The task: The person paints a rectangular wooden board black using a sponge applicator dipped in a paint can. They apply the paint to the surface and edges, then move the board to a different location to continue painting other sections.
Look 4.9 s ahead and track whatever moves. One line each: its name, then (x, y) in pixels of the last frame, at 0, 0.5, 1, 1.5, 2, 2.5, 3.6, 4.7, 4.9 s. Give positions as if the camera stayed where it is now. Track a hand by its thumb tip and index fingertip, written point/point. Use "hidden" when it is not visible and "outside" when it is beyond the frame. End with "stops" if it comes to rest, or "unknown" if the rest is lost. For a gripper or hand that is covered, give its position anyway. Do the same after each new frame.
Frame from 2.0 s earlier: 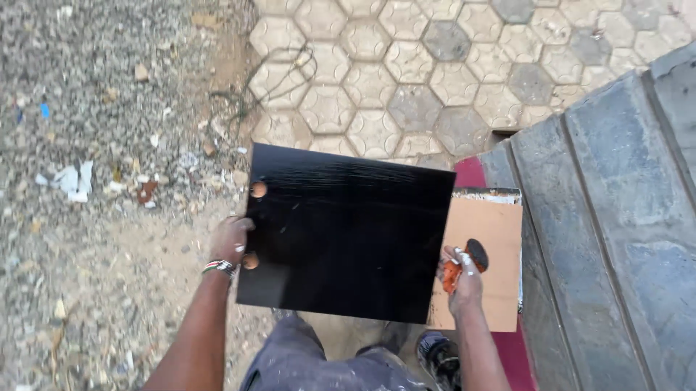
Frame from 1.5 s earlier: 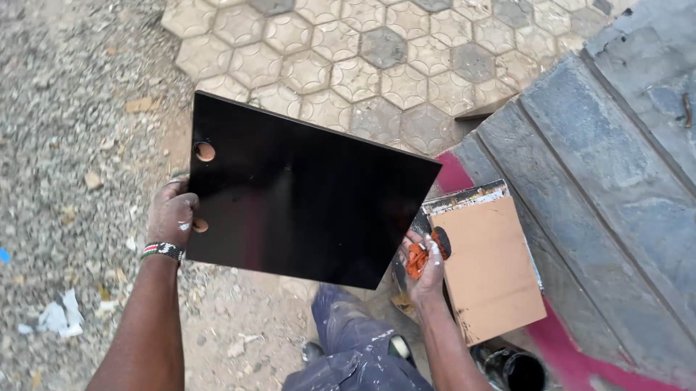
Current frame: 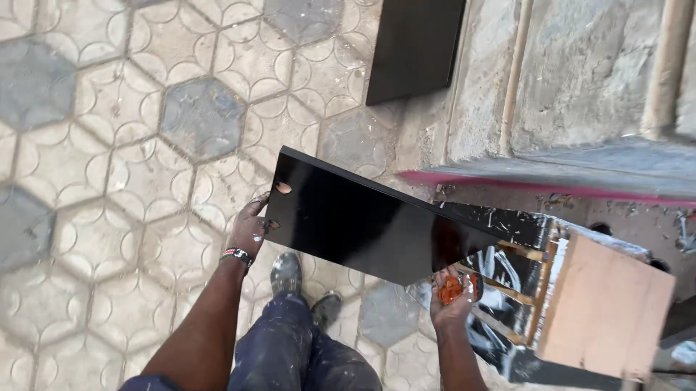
large glossy black board with two holes: (370, 220) (383, 183) (395, 169) (398, 169) (398, 171) (401, 176) (547, 360) hidden hidden
orange sponge applicator with black head: (458, 288) (429, 250) (425, 241) (424, 239) (425, 238) (416, 247) outside outside outside
left hand: (274, 229)/(275, 203) (313, 162)/(320, 139) (333, 138)/(342, 116) (333, 134)/(347, 117) (337, 136)/(346, 112) (342, 151)/(342, 150) outside outside outside
right hand: (465, 279)/(451, 267) (439, 241)/(432, 233) (436, 234)/(430, 225) (436, 229)/(434, 222) (437, 228)/(430, 231) (426, 238)/(418, 244) outside outside outside

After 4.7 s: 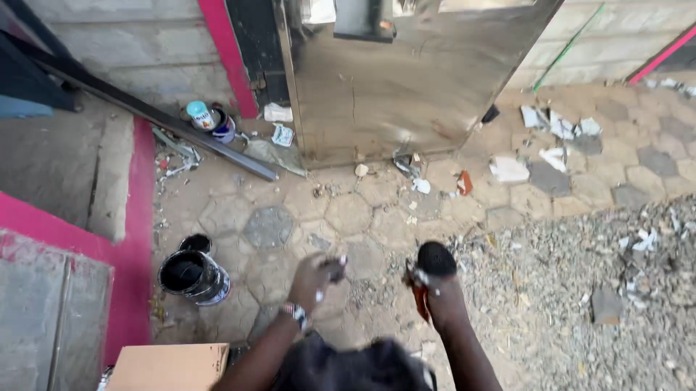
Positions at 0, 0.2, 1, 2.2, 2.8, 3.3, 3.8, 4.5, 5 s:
orange sponge applicator with black head: (433, 266) (408, 192) (404, 42) (282, 176) (213, 220) (218, 233) (221, 243) (200, 267) (196, 269)
narrow black board with two holes: (362, 18) (362, 18) outside (223, 256) (182, 377) (178, 371) (174, 364) stops
left hand: (347, 259)/(345, 269) (342, 178)/(344, 179) (343, 38)/(339, 46) (272, 268)/(266, 273) (220, 330)/(221, 341) (215, 328)/(215, 331) (257, 279)/(261, 276) (222, 273)/(225, 274) (215, 273)/(216, 276)
right hand: (406, 263)/(407, 283) (389, 193)/(389, 184) (388, 39)/(389, 40) (271, 189)/(267, 193) (211, 236)/(210, 239) (219, 245)/(220, 245) (219, 239)/(216, 240) (198, 273)/(196, 273) (189, 270)/(193, 270)

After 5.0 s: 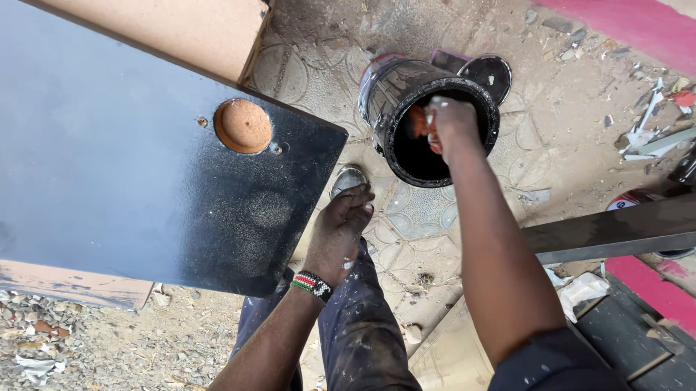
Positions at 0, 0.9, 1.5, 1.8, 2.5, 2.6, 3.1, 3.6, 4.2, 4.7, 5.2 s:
orange sponge applicator with black head: (421, 123) (413, 144) (429, 168) (369, 217) (302, 228) (341, 157) (287, 292) (401, 109) (326, 196) (275, 308) (325, 192)
narrow black board with two holes: (125, 163) (125, 163) (125, 163) (125, 163) (25, 148) (29, 146) (30, 144) (37, 154) (34, 151) (27, 148) (23, 149)
left hand: (371, 205)/(369, 187) (388, 186)/(378, 149) (375, 216)/(390, 218) (296, 224)/(304, 212) (222, 35)/(169, 76) (219, 42)/(170, 81) (206, 37)/(159, 82) (208, 52)/(166, 93) (208, 53)/(160, 91) (212, 62)/(158, 99) (196, 44)/(155, 90)
right hand: (430, 108)/(423, 116) (419, 126)/(421, 127) (445, 166)/(435, 150) (393, 221)/(383, 184) (317, 237)/(316, 235) (348, 171)/(355, 164) (292, 301)/(299, 295) (406, 118)/(415, 111) (338, 215)/(348, 225) (283, 315)/(298, 322) (347, 195)/(344, 196)

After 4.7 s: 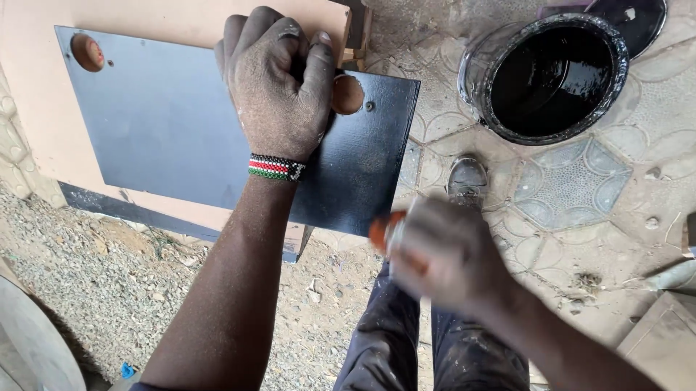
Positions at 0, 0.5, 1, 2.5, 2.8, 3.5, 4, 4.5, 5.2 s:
orange sponge applicator with black head: (389, 234) (421, 136) (430, 126) (415, 265) (429, 268) (452, 254) (430, 202) (401, 184) (454, 175)
narrow black board with two holes: (237, 130) (245, 133) (249, 131) (223, 145) (224, 141) (258, 90) (253, 87) (232, 116) (248, 111)
left hand: (322, 40)/(295, 74) (312, 33)/(293, 70) (310, 34)/(295, 70) (335, 89)/(328, 74) (352, 88)/(329, 66) (135, 88)/(149, 109) (164, 132)/(174, 139) (198, 158)/(212, 190) (427, 40)/(390, 62)
right hand: (397, 241)/(410, 245) (442, 135)/(439, 137) (457, 116)/(438, 116) (429, 244)/(421, 239) (454, 252)/(447, 230) (488, 242)/(481, 220) (465, 182)/(455, 174) (438, 180)/(434, 183) (484, 165)/(464, 160)

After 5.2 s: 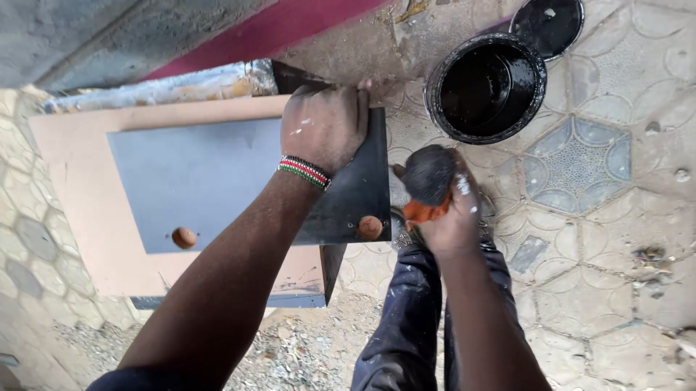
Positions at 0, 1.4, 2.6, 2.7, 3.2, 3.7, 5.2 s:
orange sponge applicator with black head: (428, 181) (402, 120) (402, 168) (409, 220) (393, 142) (403, 158) (433, 262)
narrow black board with two holes: (252, 182) (277, 170) (262, 172) (257, 170) (262, 170) (262, 166) (248, 174)
left hand: (367, 92)/(350, 116) (355, 71)/(335, 112) (344, 65)/(330, 103) (346, 67)/(331, 104) (342, 67)/(328, 105) (342, 63)/(328, 103) (329, 67)/(320, 80)
right hand: (450, 165)/(432, 167) (410, 109)/(406, 110) (413, 153)/(406, 152) (417, 212)/(414, 210) (408, 150)/(406, 144) (403, 135)/(383, 137) (425, 236)/(415, 240)

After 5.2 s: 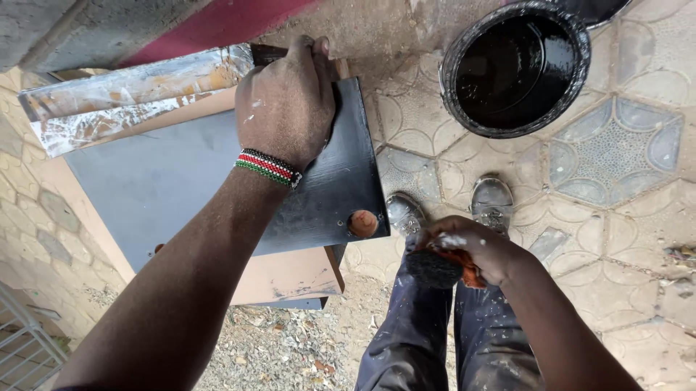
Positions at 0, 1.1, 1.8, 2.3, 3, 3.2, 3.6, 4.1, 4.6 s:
orange sponge applicator with black head: (440, 267) outside outside outside outside outside outside outside outside

